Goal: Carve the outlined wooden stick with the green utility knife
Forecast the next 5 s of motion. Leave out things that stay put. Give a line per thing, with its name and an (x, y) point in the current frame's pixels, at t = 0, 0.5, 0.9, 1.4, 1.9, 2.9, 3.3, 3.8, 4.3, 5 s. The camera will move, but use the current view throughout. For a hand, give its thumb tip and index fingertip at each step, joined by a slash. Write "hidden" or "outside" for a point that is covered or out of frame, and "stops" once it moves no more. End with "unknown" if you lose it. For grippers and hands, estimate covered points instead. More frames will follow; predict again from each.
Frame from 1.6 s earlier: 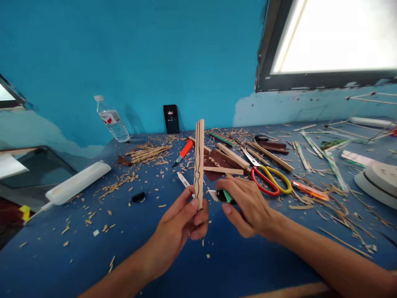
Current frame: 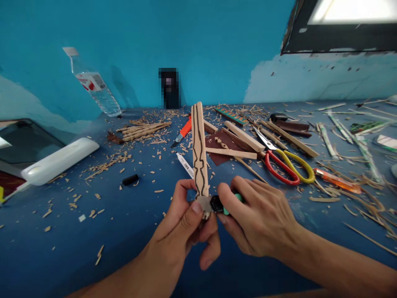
wooden stick with black outline: (200, 161) (195, 157) (198, 155) (209, 159) (201, 162) (187, 153) (207, 162) (205, 160) (213, 164) (212, 161)
green utility knife: (227, 204) (253, 178) (233, 206) (226, 208) (219, 205) (235, 198) (241, 203) (249, 196) (244, 221) (244, 214)
left hand: (197, 195)/(206, 196) (200, 197)/(204, 195) (202, 200)/(206, 195) (201, 199)/(210, 196) (201, 195)/(204, 192) (196, 187)/(193, 184) (219, 207)/(211, 201) (215, 203)/(205, 197) (228, 225)/(213, 202) (222, 221)/(213, 204)
right hand: (219, 212)/(216, 192) (236, 188)/(234, 173) (221, 219)/(219, 204) (216, 214)/(223, 209) (211, 207)/(216, 197) (220, 198)/(222, 195) (218, 210)/(226, 217) (237, 203)/(226, 196) (235, 213)/(224, 210) (234, 212)/(225, 212)

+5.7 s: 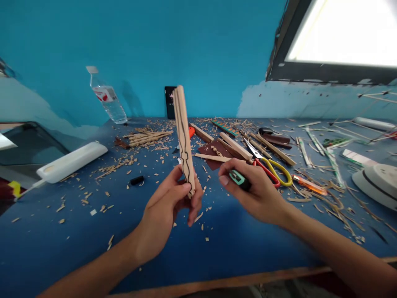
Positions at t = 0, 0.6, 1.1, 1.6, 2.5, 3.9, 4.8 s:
wooden stick with black outline: (185, 142) hidden hidden hidden hidden (163, 97) hidden
green utility knife: (239, 179) hidden hidden hidden hidden (200, 103) hidden
left hand: (193, 180)/(195, 181) (199, 109)/(197, 91) unknown

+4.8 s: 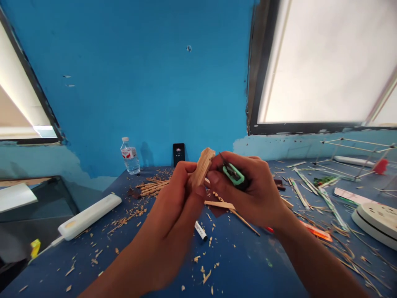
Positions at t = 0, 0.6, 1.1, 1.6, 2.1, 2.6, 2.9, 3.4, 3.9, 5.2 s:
wooden stick with black outline: (200, 174) (161, 186) (176, 191) (188, 202) (194, 183) (191, 187) (190, 184) (191, 191) (190, 174) (200, 185)
green utility knife: (234, 175) (226, 174) (235, 180) (221, 190) (218, 189) (208, 180) (206, 179) (206, 176) (227, 168) (238, 175)
left hand: (204, 180)/(207, 187) (172, 163)/(168, 158) (191, 205)/(183, 195) (224, 211)/(219, 191) (224, 191)/(212, 196) (214, 174)/(203, 187) (213, 170)/(202, 190) (214, 168)/(201, 186) (198, 179)/(199, 183) (204, 184)/(210, 194)
right hand: (205, 183)/(212, 181) (216, 183)/(212, 182) (218, 188)/(230, 190) (217, 195)/(223, 192) (211, 192)/(220, 193) (212, 182)/(216, 185) (209, 178)/(209, 182) (207, 176)/(207, 178) (200, 173)/(207, 172) (222, 185)/(231, 186)

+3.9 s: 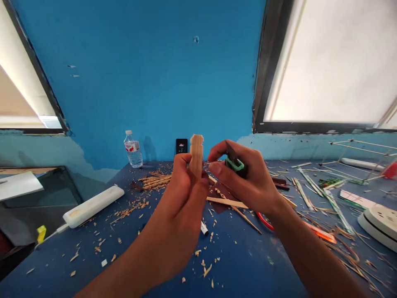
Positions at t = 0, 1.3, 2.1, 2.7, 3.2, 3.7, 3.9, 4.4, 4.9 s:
wooden stick with black outline: (196, 167) (207, 179) (205, 179) (204, 181) (204, 186) (203, 180) (201, 179) (204, 179) (211, 171)
green utility knife: (235, 163) (247, 170) (228, 182) (230, 181) (228, 183) (217, 172) (212, 169) (219, 167) (226, 169)
left hand: (204, 173)/(205, 177) (212, 178)/(218, 189) (222, 179)/(223, 185) (222, 181)/(222, 189) (229, 199)/(219, 190) (225, 175)/(212, 186) (221, 171)/(210, 182) (225, 174)/(216, 178) (214, 167)/(220, 178)
right hand: (207, 167)/(214, 166) (229, 180)/(239, 181) (224, 189)/(223, 188) (224, 187)/(222, 187) (218, 187)/(222, 188) (213, 173)/(223, 177) (213, 169)/(216, 174) (210, 174)/(216, 173) (216, 176)/(218, 178)

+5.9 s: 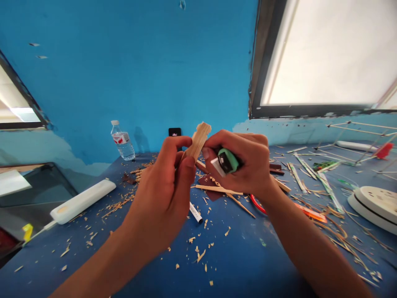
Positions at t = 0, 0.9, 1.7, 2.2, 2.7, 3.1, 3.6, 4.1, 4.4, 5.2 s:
wooden stick with black outline: (193, 154) (171, 159) (183, 152) (185, 147) (183, 160) (183, 159) (178, 152) (187, 156) (184, 164) (157, 177)
green utility knife: (227, 161) (218, 156) (205, 165) (198, 156) (196, 155) (214, 160) (227, 153) (224, 167) (223, 169) (226, 154)
left hand: (194, 157)/(198, 147) (182, 158)/(184, 173) (185, 166)/(191, 169) (196, 153)/(189, 162) (197, 153)/(191, 165) (185, 142)/(183, 145) (195, 155)/(190, 148) (197, 166)/(197, 162) (199, 169)/(199, 170) (171, 151)/(180, 173)
right hand: (207, 157)/(205, 158) (204, 173)/(205, 161) (198, 179)/(204, 171) (202, 156)/(201, 155) (200, 156)/(199, 154) (199, 163)/(207, 164) (196, 158)/(201, 153) (209, 162)/(200, 158) (204, 169)/(209, 170) (206, 161)/(216, 163)

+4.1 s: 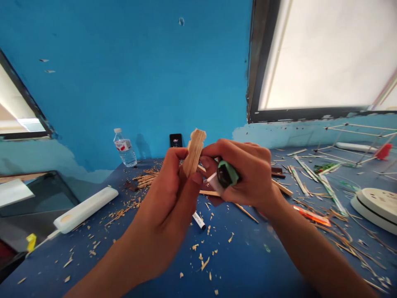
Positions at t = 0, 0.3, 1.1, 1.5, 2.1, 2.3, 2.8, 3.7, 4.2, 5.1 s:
wooden stick with black outline: (190, 164) (188, 172) (164, 185) (146, 174) (175, 182) (184, 185) (178, 248) (182, 274) (180, 272) (180, 269)
green utility knife: (226, 174) (225, 175) (228, 161) (241, 147) (240, 149) (225, 159) (222, 226) (213, 247) (212, 247) (219, 238)
left hand: (201, 173)/(201, 169) (203, 177)/(202, 177) (177, 161)/(186, 181) (155, 151)/(171, 156) unknown
right hand: (212, 169)/(203, 166) (208, 176)/(212, 177) (209, 168)/(218, 170) (217, 153)/(229, 147) (212, 155)/(209, 142) (199, 183)/(199, 172) (215, 236)/(215, 232) (198, 275)/(204, 275) (196, 277)/(209, 281) (203, 268)/(200, 270)

